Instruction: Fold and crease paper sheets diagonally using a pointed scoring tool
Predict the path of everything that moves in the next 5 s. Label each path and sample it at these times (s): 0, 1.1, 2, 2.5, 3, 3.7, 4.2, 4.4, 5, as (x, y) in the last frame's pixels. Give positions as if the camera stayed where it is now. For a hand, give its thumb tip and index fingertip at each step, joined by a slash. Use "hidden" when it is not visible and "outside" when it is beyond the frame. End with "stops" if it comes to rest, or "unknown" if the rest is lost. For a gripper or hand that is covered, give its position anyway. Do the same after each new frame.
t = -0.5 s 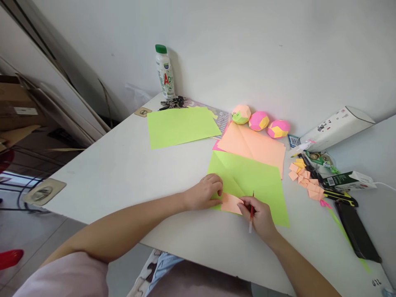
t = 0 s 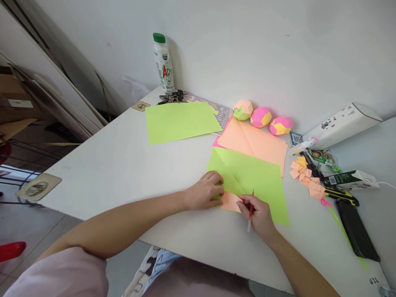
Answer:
thin red pen-like scoring tool: (251, 212) (250, 212) (252, 208) (251, 210) (250, 210) (250, 210) (250, 210) (250, 210) (264, 211)
left hand: (221, 202)/(221, 198) (221, 203)/(223, 197) (221, 203)/(223, 198) (221, 202)/(223, 198) (222, 202)/(224, 199) (224, 206)/(228, 212) (226, 208)/(230, 213) (224, 205)/(234, 211) (223, 211)/(235, 214)
right hand: (239, 202)/(238, 202) (239, 202)/(237, 202) (241, 203)/(239, 199) (241, 204)/(238, 201) (241, 203)/(238, 201) (242, 203)/(238, 200) (242, 203)/(238, 200) (241, 203)/(238, 200) (252, 201)/(248, 208)

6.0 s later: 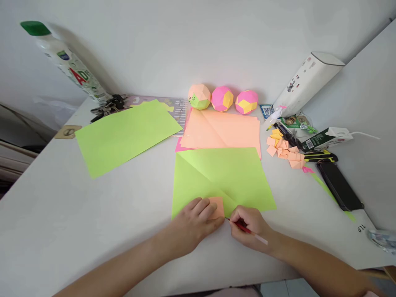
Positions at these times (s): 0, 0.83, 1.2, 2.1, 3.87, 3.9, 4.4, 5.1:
thin red pen-like scoring tool: (246, 230) (245, 230) (245, 231) (270, 179) (250, 209) (250, 210) (247, 210) (237, 201)
small peach paper rectangle: (217, 206) (217, 207) (217, 207) (209, 209) hidden hidden (208, 199) (220, 194)
green paper sheet with diagonal crease: (220, 178) (220, 178) (220, 178) (220, 178) (240, 160) (240, 160) (243, 161) (250, 147)
left hand: (205, 225)/(223, 218) (204, 225)/(223, 218) (203, 224)/(223, 218) (200, 208)/(202, 196) unknown
right hand: (234, 222)/(238, 228) (232, 223)/(237, 228) (232, 223)/(237, 228) (263, 174)/(266, 168) (243, 205)/(234, 196) (244, 204)/(234, 194) (238, 204)/(229, 194) (225, 194)/(222, 193)

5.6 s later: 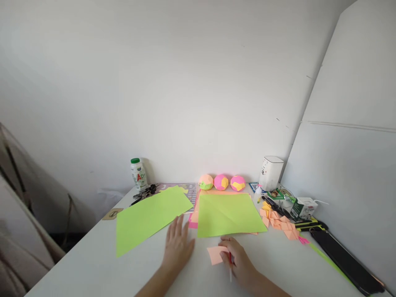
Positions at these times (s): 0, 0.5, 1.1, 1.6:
left hand: (190, 238)/(189, 222) (168, 221)/(163, 211) (171, 218)/(170, 213) unknown

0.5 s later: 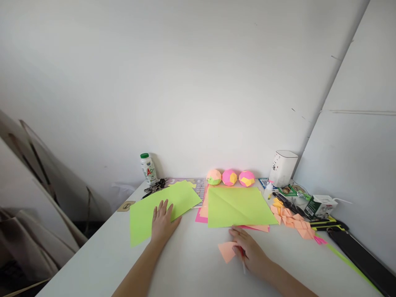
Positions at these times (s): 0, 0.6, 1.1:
right hand: (235, 245)/(227, 237) (234, 247)/(227, 238) (236, 246)/(232, 246)

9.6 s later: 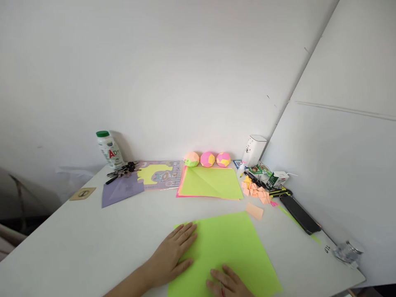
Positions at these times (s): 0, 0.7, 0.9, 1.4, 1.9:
thin red pen-like scoring tool: hidden outside (229, 286) (237, 295) hidden
plain green paper sheet: (222, 256) (220, 257) (227, 250) (223, 258) (233, 261)
left hand: (191, 261)/(200, 234) (190, 254)/(198, 236) (178, 253)/(192, 236) (182, 260)/(187, 262) (192, 260)/(191, 266)

